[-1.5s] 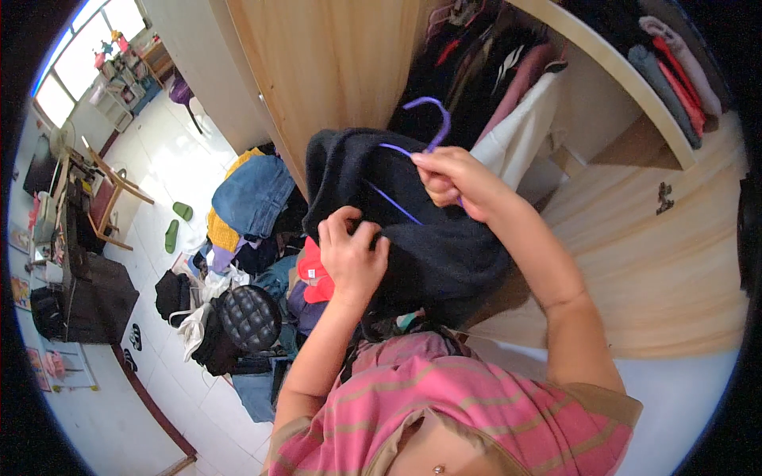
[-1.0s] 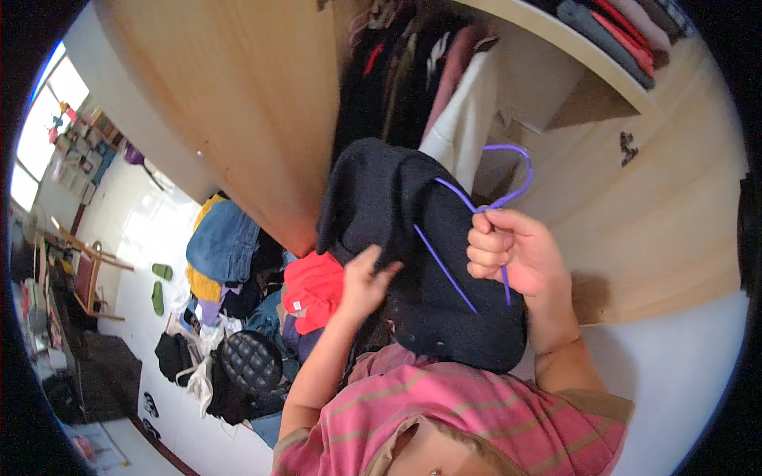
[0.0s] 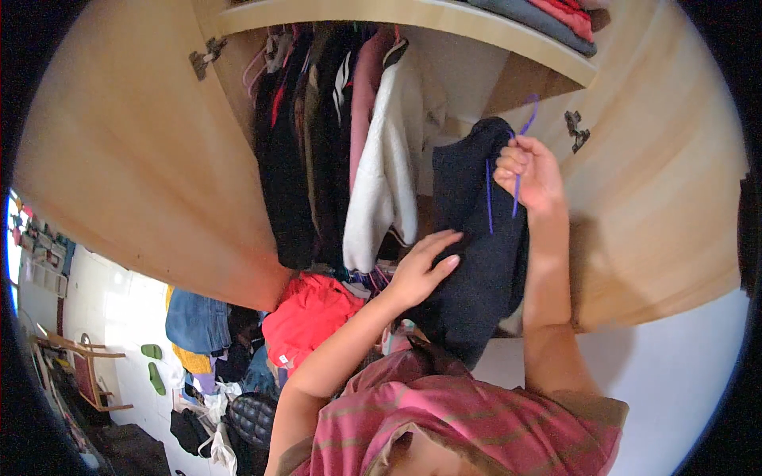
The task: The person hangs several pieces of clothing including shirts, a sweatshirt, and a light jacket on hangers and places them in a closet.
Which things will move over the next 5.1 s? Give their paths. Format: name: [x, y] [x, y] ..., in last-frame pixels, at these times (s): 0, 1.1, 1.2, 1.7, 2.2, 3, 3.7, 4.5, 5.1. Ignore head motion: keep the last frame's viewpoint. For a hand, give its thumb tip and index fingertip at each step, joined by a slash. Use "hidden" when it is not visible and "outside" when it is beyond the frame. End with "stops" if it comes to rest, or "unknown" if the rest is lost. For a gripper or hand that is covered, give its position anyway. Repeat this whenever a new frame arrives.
black knit cardigan: [476, 244] [418, 118] [416, 114] [400, 110] [389, 106] [366, 199] stops
purple hanger: [510, 161] [407, 85] [408, 82] [393, 74] [380, 68] hidden hidden hidden hidden
left hand: [454, 259]/[453, 234] [402, 116]/[383, 110] [400, 118]/[378, 115] [375, 114]/[361, 93] [403, 167]/[365, 146] [346, 359]/[338, 353] [320, 343]/[301, 327] [330, 375]/[316, 371] [320, 346]/[323, 350]
right hand: [518, 137]/[520, 145] [412, 48]/[404, 57] [413, 54]/[410, 62] [373, 27]/[373, 24] [391, 130]/[379, 130] [388, 308]/[390, 312] [391, 297]/[390, 289] [402, 305]/[398, 301] [404, 295]/[401, 295]

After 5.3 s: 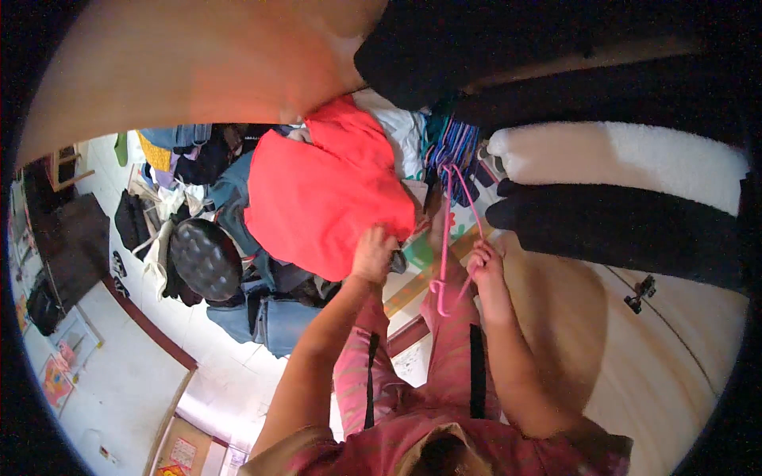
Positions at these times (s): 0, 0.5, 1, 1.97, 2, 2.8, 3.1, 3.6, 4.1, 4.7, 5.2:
red shirt: [327, 190] [317, 191] outside outside outside [230, 461] [243, 418] [171, 442] [65, 391] [116, 363] [253, 468]
pink hanger: [461, 238] [462, 290] [267, 367] hidden hidden [104, 411] outside [238, 471] hidden [102, 451] hidden
left hand: [385, 254]/[389, 238] [363, 236]/[362, 227] outside/[213, 459] outside/[163, 469] outside/[159, 467] outside/[205, 457] [160, 413]/[159, 401] outside/[167, 453] [246, 420]/[226, 416] [316, 445]/[277, 419] [155, 445]/[109, 453]
right hand: [485, 241]/[485, 240] [472, 289]/[463, 279] [335, 424]/[318, 401] outside unknown

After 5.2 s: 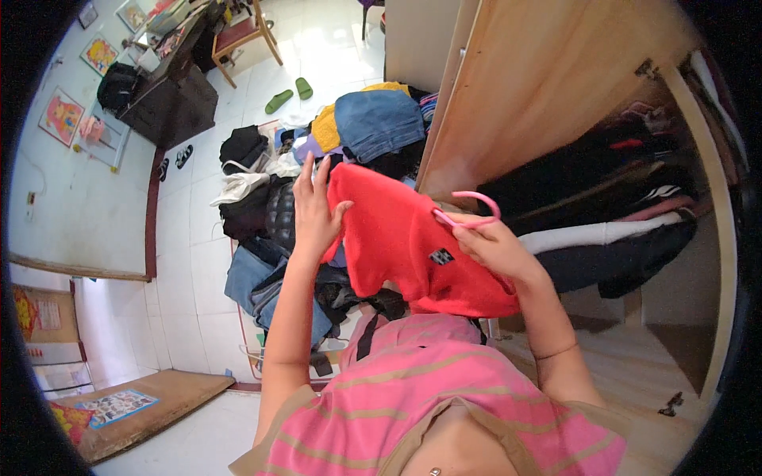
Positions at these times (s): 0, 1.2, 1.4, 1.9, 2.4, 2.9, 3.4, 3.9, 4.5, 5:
red shirt: [405, 244] [506, 333] [526, 371] [620, 342] [670, 282] [615, 285] stops
pink hanger: [458, 218] [554, 405] [585, 436] [660, 340] [690, 258] [684, 252] [684, 252] hidden hidden hidden
left hand: [345, 200]/[329, 162] [534, 272]/[541, 255] [508, 333]/[511, 320] [568, 347]/[584, 329] [633, 294]/[653, 263] [615, 256]/[630, 236] [511, 297]/[508, 285] [411, 281]/[412, 265] [392, 272]/[396, 243] [428, 266]/[439, 255]
right hand: [454, 230]/[441, 219] [538, 413]/[542, 390] [566, 440]/[570, 418] [661, 336]/[659, 335] [715, 244]/[711, 244] [676, 279]/[674, 274] [510, 306]/[507, 307] [465, 303]/[463, 305] [466, 297]/[468, 294] [479, 307]/[480, 306]

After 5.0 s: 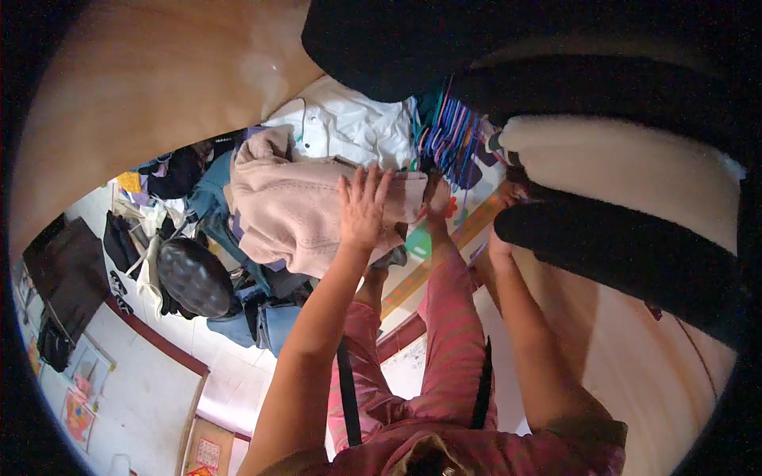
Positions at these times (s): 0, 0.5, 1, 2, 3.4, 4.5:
beige knit top: [316, 208] [289, 251] outside outside outside hidden
purple hanger: hidden [435, 293] outside hidden hidden hidden
left hand: [373, 204]/[377, 175] [335, 298]/[315, 288] outside outside unknown
right hand: [497, 206]/[497, 200] [468, 271]/[487, 245] outside unknown

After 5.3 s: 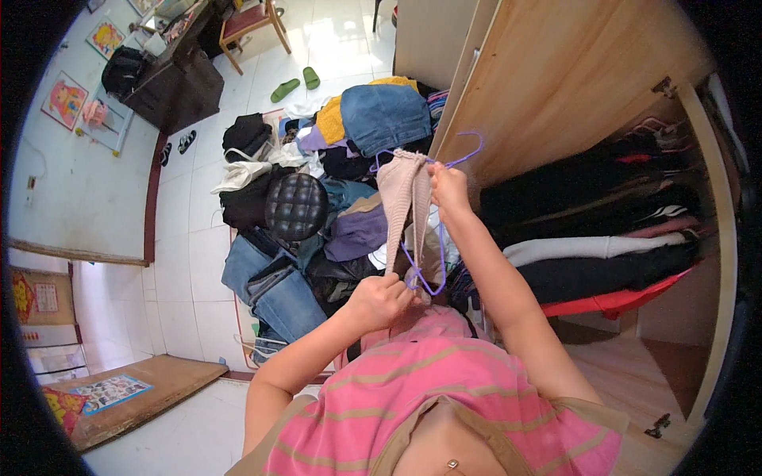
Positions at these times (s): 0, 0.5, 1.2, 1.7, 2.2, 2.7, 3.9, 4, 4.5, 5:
beige knit top: [402, 208] [414, 255] [456, 248] [545, 336] [580, 383] [648, 319] [664, 293] stops
purple hanger: [431, 202] [410, 195] [490, 247] [578, 373] [614, 393] [683, 318] [686, 288] [686, 288] hidden hidden
left hand: [414, 302]/[401, 300] [414, 236]/[403, 228] [448, 205]/[455, 181] [532, 292]/[553, 260] [534, 389]/[548, 380] [609, 341]/[633, 311] [569, 283]/[581, 273] [518, 276]/[523, 266] [377, 282]/[377, 277] [398, 254]/[400, 243]
right hand: [437, 161]/[427, 167] [418, 214]/[424, 221] [495, 269]/[489, 260] [572, 384]/[564, 369] [615, 397]/[620, 380] [696, 321]/[697, 312] [570, 287]/[563, 286] [552, 295]/[542, 294] [440, 311]/[440, 313] [452, 301]/[453, 302]

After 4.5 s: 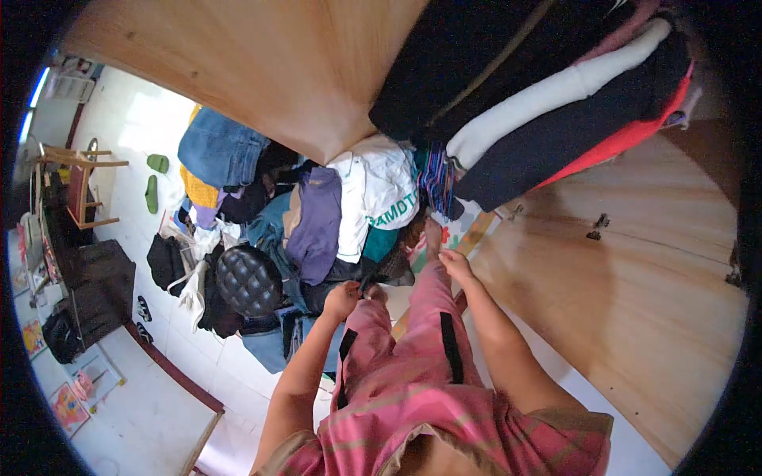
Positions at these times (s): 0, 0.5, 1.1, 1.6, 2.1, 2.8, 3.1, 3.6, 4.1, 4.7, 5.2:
purple fleece-lined sweatshirt: [316, 224] [316, 224] [316, 224] [316, 224] [311, 215] [319, 260] [303, 344] [359, 436] outside [267, 413] [244, 340]
dark brown wire hanger: hidden hidden hidden [446, 229] [443, 262] [377, 293] [347, 348] [432, 469] outside [458, 325] [351, 349]
left hand: [361, 291]/[357, 283] [357, 235]/[349, 223] [358, 211]/[350, 204] [375, 236]/[368, 234] [325, 225]/[316, 220] [367, 329]/[365, 313] [314, 322]/[284, 300] [357, 332]/[348, 300] [351, 391]/[335, 367] [211, 326]/[210, 319] [204, 289]/[208, 283]
right hand: [439, 253]/[441, 250] [442, 218]/[444, 216] [450, 212]/[451, 207] [463, 232]/[468, 221] [458, 248]/[456, 244] [364, 322]/[373, 292] [340, 357]/[341, 343] outside/[425, 450] outside [398, 334]/[406, 303] [379, 353]/[381, 342]

